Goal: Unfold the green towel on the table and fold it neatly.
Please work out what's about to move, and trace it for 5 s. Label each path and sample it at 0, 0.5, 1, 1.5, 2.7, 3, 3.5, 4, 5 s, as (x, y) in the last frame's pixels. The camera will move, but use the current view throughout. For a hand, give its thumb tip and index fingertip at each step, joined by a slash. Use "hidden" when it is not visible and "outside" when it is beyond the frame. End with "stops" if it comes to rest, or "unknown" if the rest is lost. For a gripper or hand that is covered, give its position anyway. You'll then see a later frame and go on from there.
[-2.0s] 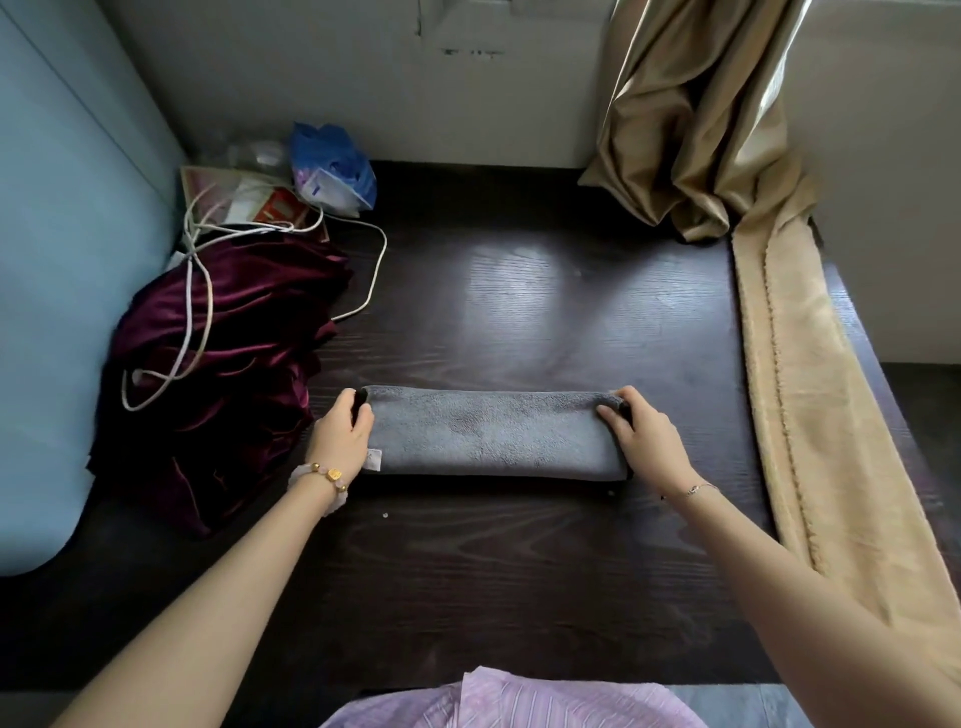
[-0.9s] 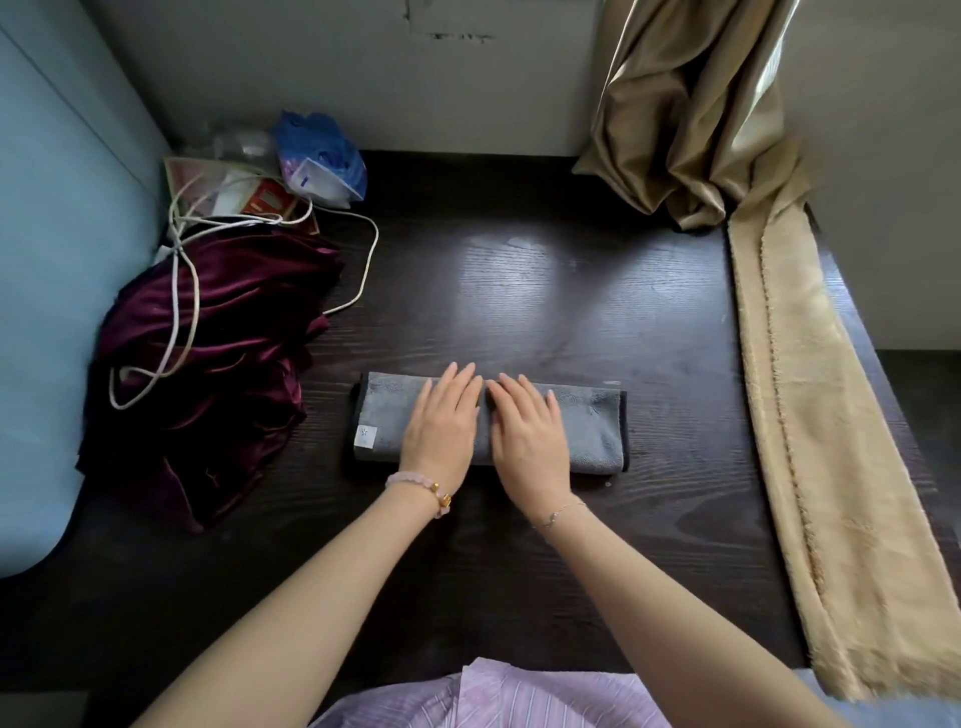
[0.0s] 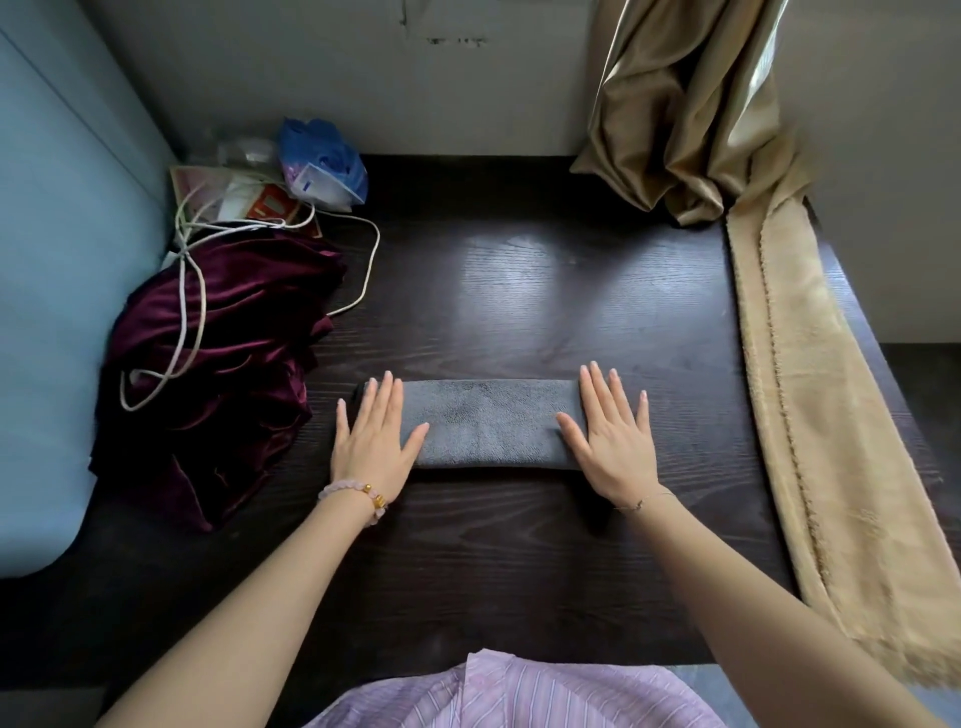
grey and green towel: (490, 423) (488, 422) (496, 413) (501, 452) stops
left hand: (425, 421)/(394, 377) (374, 459)/(401, 392) (354, 403)/(359, 388) (383, 464)/(368, 428) (382, 501)/(391, 485) (387, 514)/(390, 483) (379, 509)/(388, 493) (376, 473)/(381, 456) (388, 497)/(391, 484)
right hand: (562, 416)/(585, 368) (597, 474)/(563, 411) (635, 394)/(630, 391) (625, 423)/(636, 412) (626, 445)/(636, 450) (624, 442)/(636, 445) stops

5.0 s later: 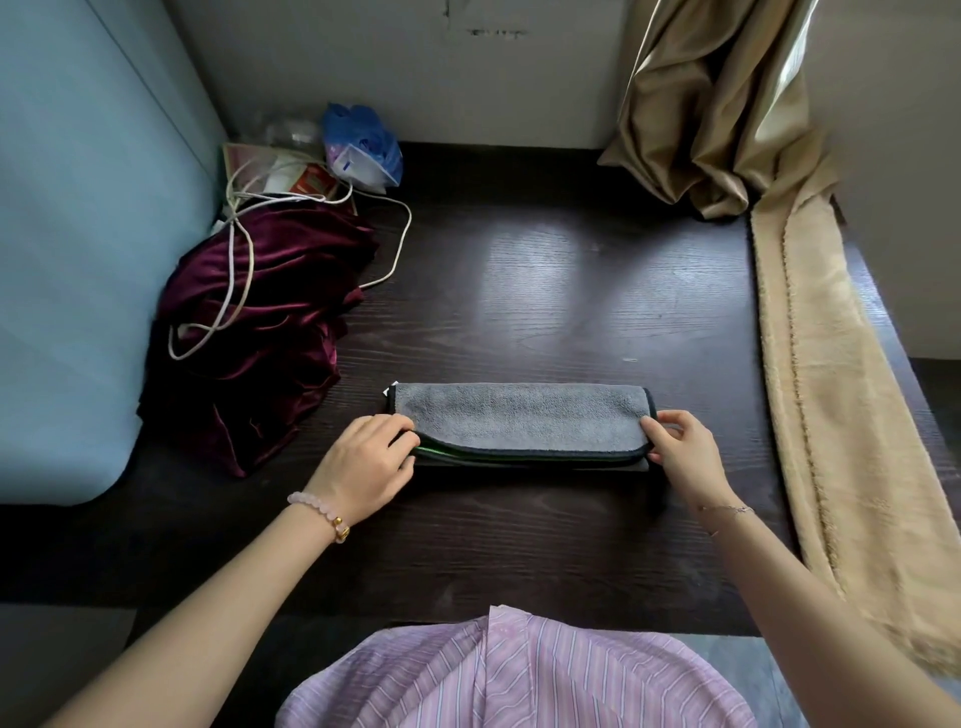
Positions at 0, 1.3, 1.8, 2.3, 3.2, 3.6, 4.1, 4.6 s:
grey and green towel: (521, 423) (513, 425) (521, 424) (597, 399) (611, 418) (603, 425) (597, 435) (637, 453)
left hand: (410, 453)/(413, 443) (412, 432)/(370, 414) (428, 424)/(411, 421) (579, 384)/(585, 384) (588, 411)/(604, 396) (589, 422)/(565, 422) (579, 443)/(578, 422) (603, 455)/(615, 432)
right hand: (642, 416)/(648, 418) (595, 422)/(592, 396) (514, 447)/(530, 409) (583, 379)/(560, 372) (643, 443)/(664, 428) (648, 443)/(659, 426) (640, 458)/(639, 434) (717, 435)/(670, 436)

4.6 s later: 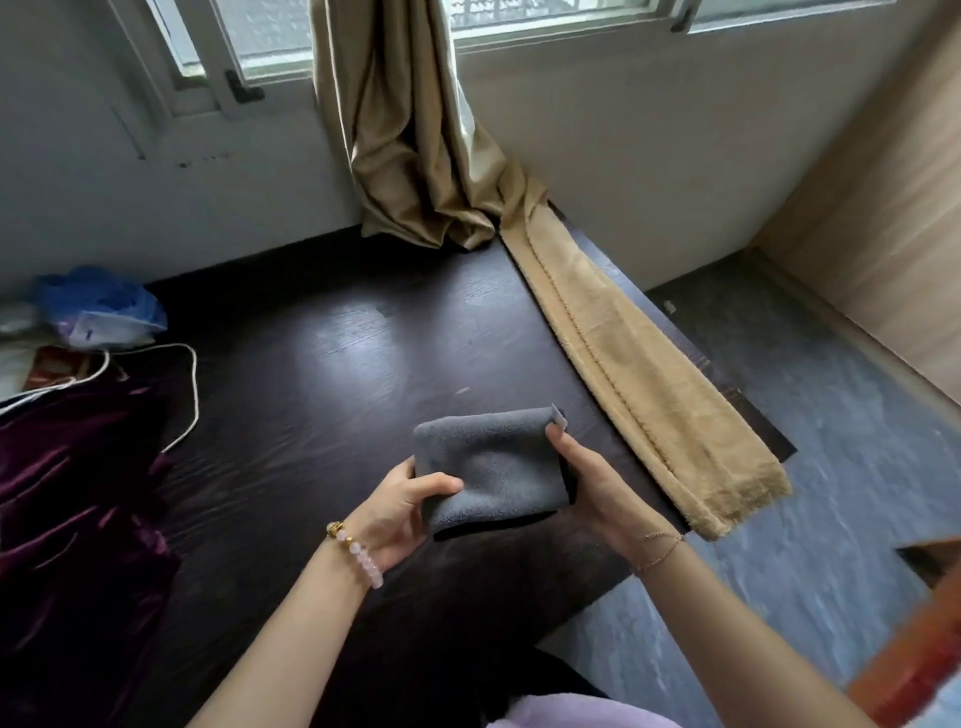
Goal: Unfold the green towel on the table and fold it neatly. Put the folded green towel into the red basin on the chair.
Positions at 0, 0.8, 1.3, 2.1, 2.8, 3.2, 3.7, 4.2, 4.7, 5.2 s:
grey and green towel: (493, 471) (795, 567) outside outside outside outside outside outside outside outside
left hand: (464, 491)/(470, 463) (776, 484)/(761, 510) outside outside outside outside outside outside outside outside
right hand: (538, 426)/(514, 441) (902, 544)/(846, 562) outside outside outside outside outside outside outside outside

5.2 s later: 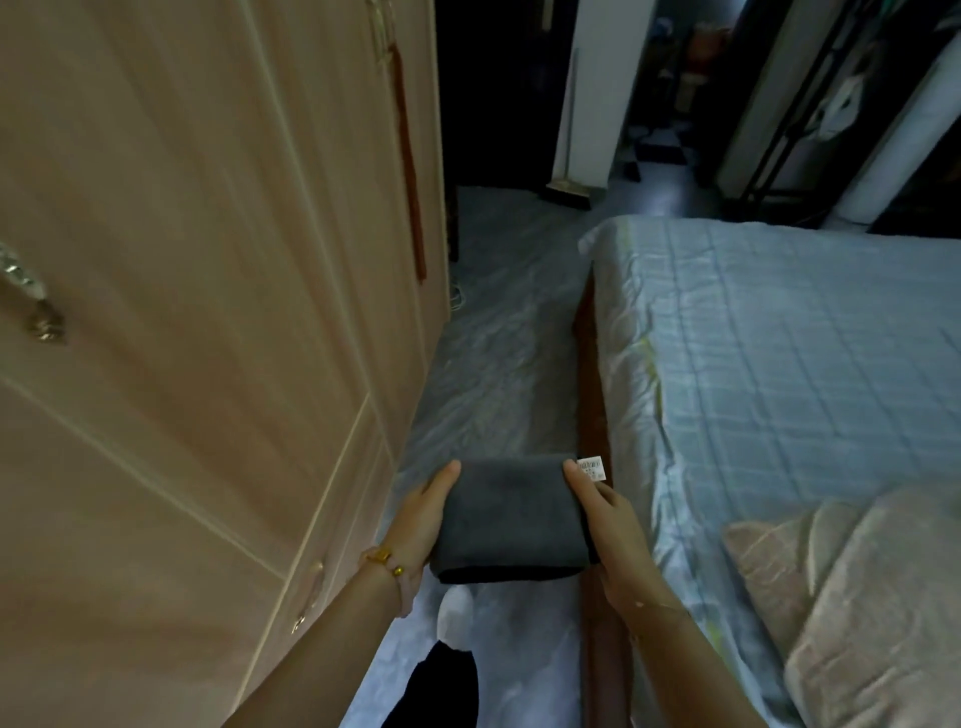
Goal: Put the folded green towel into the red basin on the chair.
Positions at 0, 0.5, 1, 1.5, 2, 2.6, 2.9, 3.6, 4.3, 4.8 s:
grey and green towel: (510, 518) (513, 333) (539, 237) (549, 177) (543, 127) (557, 99) (577, 80) (636, 72) (710, 86) (794, 85)
left hand: (464, 456)/(462, 471) (480, 288)/(496, 307) (516, 205)/(525, 225) (527, 154)/(533, 171) (524, 107)/(533, 118) (543, 81)/(549, 96) (564, 66)/(569, 81) (632, 65)/(634, 72) (714, 78)/(714, 82) (798, 75)/(798, 82)
right hand: (561, 463)/(547, 488) (551, 301)/(541, 322) (569, 213)/(562, 228) (575, 155)/(568, 166) (564, 108)/(558, 123) (578, 80)/(572, 94) (598, 63)/(590, 73) (657, 62)/(651, 69) (731, 76)/(725, 92) (818, 74)/(811, 89)

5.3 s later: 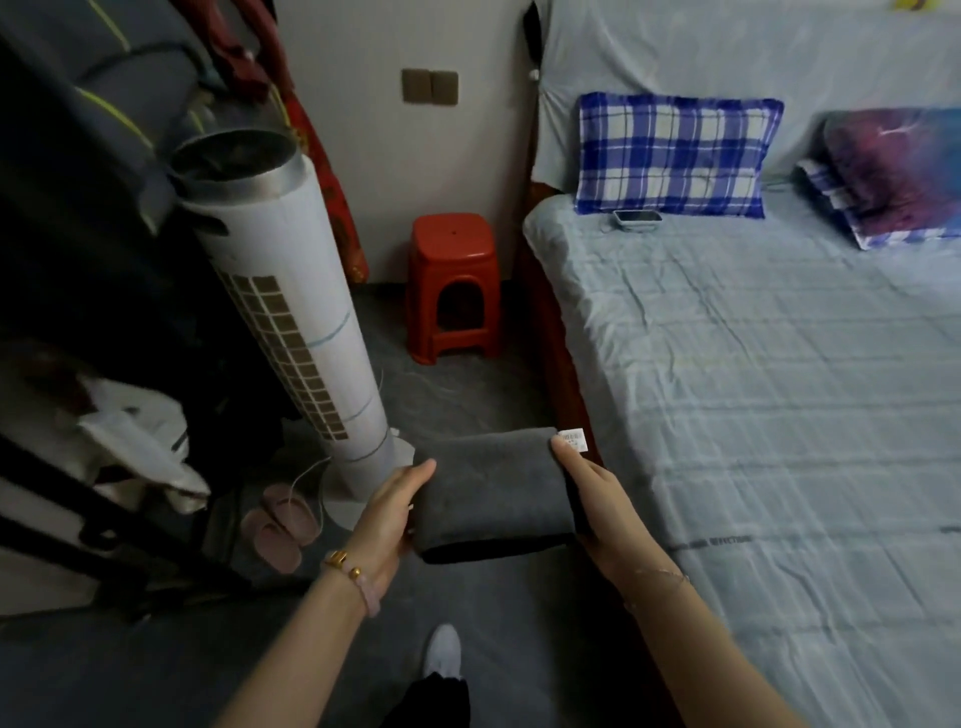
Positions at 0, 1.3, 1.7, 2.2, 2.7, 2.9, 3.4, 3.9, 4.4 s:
grey and green towel: (495, 492) (549, 237) (634, 253) (710, 355) (674, 500) (664, 575) outside hidden hidden
left hand: (436, 460)/(448, 462) (525, 215)/(525, 229) (615, 224)/(611, 237) (713, 318)/(704, 332) (700, 467)/(695, 473) (705, 539)/(703, 547) outside unknown
right hand: (548, 436)/(529, 455) (587, 208)/(574, 225) (682, 228)/(665, 250) (782, 365)/(762, 370) (732, 560)/(716, 551) (711, 671)/(705, 653) outside unknown

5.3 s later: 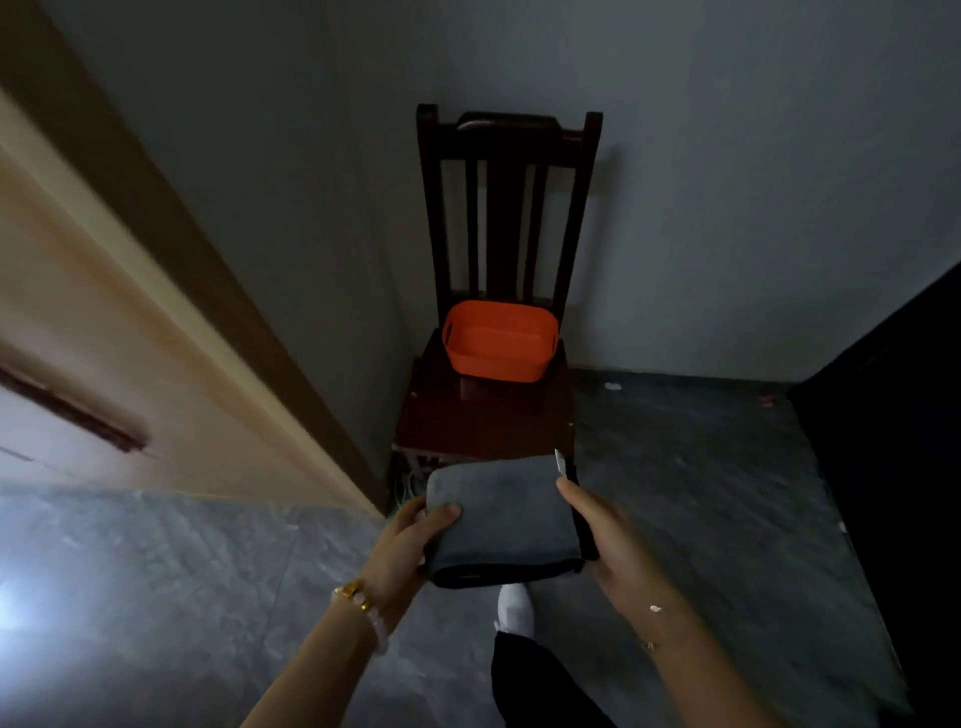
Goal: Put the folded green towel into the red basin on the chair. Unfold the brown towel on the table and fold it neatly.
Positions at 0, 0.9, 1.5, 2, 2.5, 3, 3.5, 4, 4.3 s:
grey and green towel: (505, 519) (504, 315) (499, 332) (491, 331) stops
left hand: (470, 506)/(454, 493) (471, 311)/(469, 310) (481, 327)/(468, 327) (471, 324)/(464, 321) (455, 276)/(461, 278) (440, 247)/(454, 245) (406, 304)/(431, 307) (178, 479)/(210, 467) outside
right hand: (557, 483)/(537, 482) (535, 313)/(535, 306) (512, 329)/(514, 332) (512, 336)/(509, 340) (518, 300)/(513, 304) (517, 246)/(505, 246) (483, 287)/(476, 300) (291, 406)/(285, 431) (76, 541)/(63, 581)

